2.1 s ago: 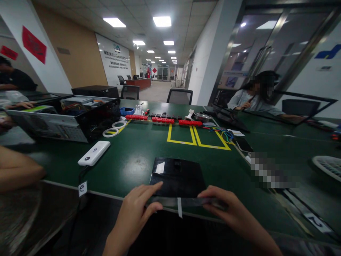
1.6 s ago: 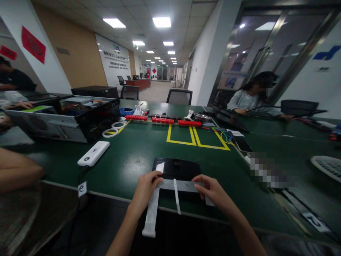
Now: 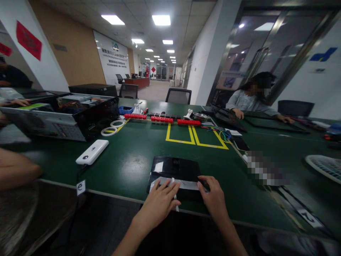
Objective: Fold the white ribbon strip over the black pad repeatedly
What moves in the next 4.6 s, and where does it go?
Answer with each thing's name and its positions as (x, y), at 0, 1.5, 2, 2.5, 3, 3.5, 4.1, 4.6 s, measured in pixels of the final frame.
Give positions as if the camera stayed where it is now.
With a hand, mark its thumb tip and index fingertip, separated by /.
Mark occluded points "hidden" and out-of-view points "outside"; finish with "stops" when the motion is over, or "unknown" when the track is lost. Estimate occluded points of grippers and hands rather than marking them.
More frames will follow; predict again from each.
black plastic pad: (176, 177) (231, 176) (232, 177) (232, 177) (232, 177) (224, 176) (178, 178) (178, 178)
white and silver ribbon strip: (176, 184) (230, 182) (234, 184) (251, 172) (265, 175) (261, 172) stops
left hand: (178, 200)/(181, 184) (144, 173)/(146, 170) stops
right hand: (200, 182)/(198, 179) (226, 186)/(220, 170) (241, 187)/(241, 178) (274, 180)/(283, 183) (278, 178)/(282, 182) (220, 177)/(220, 172) (171, 178)/(171, 170) (260, 173)/(273, 170)

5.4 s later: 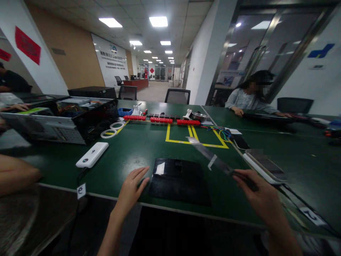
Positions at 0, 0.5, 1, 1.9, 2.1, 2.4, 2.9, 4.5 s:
black plastic pad: (178, 179) (178, 179) (178, 179) (178, 179) (178, 179) (178, 179) (179, 179) (236, 179)
white and silver ribbon strip: (215, 159) (179, 202) (176, 183) (176, 185) (176, 185) (178, 186) (178, 185) (252, 181)
left hand: (147, 178)/(150, 168) (163, 199)/(165, 191) (164, 179)/(165, 175) (180, 211)/(181, 189) (179, 211)/(180, 188) (177, 202)/(179, 181) (144, 176)/(146, 171) (145, 176)/(147, 173)
right hand: (235, 177)/(233, 173) (202, 200)/(197, 197) (194, 186)/(190, 183) (195, 188)/(193, 183) (195, 188)/(193, 182) (189, 172)/(183, 171) (157, 191)/(153, 177) (275, 185)/(273, 189)

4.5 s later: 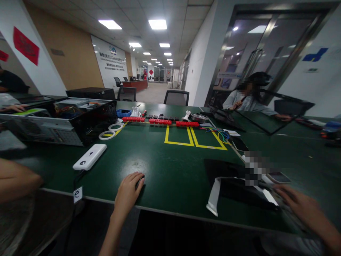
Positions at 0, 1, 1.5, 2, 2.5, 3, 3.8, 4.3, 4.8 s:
black plastic pad: (234, 181) (233, 182) (192, 183) (181, 181) stops
white and silver ribbon strip: (250, 183) (257, 167) (257, 167) (257, 167) (257, 167) (231, 154) (179, 193) (178, 186) (178, 188)
left hand: (143, 179)/(145, 175) (143, 179)/(145, 175) (147, 183)/(148, 175) (150, 188)/(152, 176) (150, 188)/(151, 177) (152, 179)/(155, 167) (163, 184)/(163, 194) (168, 182)/(170, 177) (170, 187)/(176, 186)
right hand: (274, 188)/(272, 191) (228, 179)/(228, 173) (182, 183)/(187, 172) (219, 166)/(226, 158) (278, 183)/(278, 178) (259, 175)/(259, 165) (216, 199)/(204, 182) (202, 183)/(204, 190) (201, 187)/(202, 187)

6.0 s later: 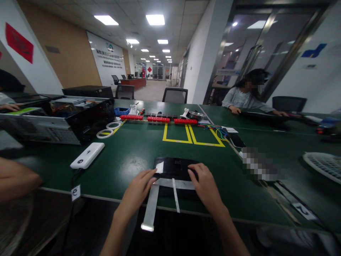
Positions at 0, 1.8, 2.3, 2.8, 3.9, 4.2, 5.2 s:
white and silver ribbon strip: (175, 183) (233, 178) (241, 167) (250, 157) (252, 159) (252, 159) (216, 152)
left hand: (153, 179)/(158, 170) (139, 176)/(140, 172) (138, 177)/(140, 172) (138, 177)/(140, 172) (140, 178)/(141, 171) (143, 182)/(145, 172) (155, 196)/(156, 182)
right hand: (189, 170)/(186, 168) (255, 189)/(251, 184) unknown

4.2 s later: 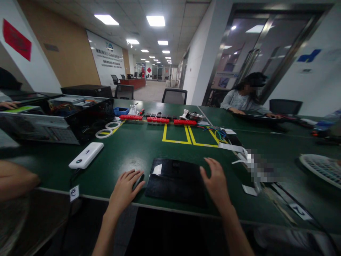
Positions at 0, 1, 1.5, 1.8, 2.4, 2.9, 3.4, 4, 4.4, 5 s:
black plastic pad: (176, 181) (176, 181) (176, 181) (176, 181) (176, 181) (176, 181) (176, 181) (181, 179) (200, 178) (227, 177)
white and silver ribbon strip: (250, 161) (215, 153) (179, 186) (177, 183) (176, 183) (176, 183) (177, 184) (181, 185) (202, 184) (232, 182)
left hand: (143, 182)/(145, 173) (154, 196)/(155, 182) (143, 180)/(157, 179) (158, 184)/(160, 179) (168, 191)/(169, 178) (179, 206)/(181, 189) (180, 204)/(181, 187) (144, 179)/(145, 173) stops
right hand: (203, 167)/(204, 159) (224, 168)/(225, 156) (198, 198)/(191, 183) (193, 193)/(187, 181) (191, 190)/(186, 182) (191, 190)/(186, 181) (183, 182)/(180, 173) (153, 192)/(151, 176) unknown

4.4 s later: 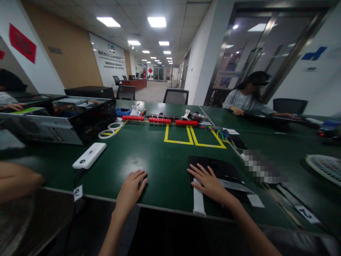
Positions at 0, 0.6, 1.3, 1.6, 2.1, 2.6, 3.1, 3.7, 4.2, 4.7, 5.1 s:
black plastic pad: (203, 179) (230, 178) (232, 177) (232, 177) (232, 177) (232, 177) (227, 177) (182, 181) stops
white and silver ribbon strip: (205, 184) (236, 183) (235, 180) (237, 181) (251, 170) (258, 169) (263, 175) (263, 175) (263, 175) (261, 173) (186, 191)

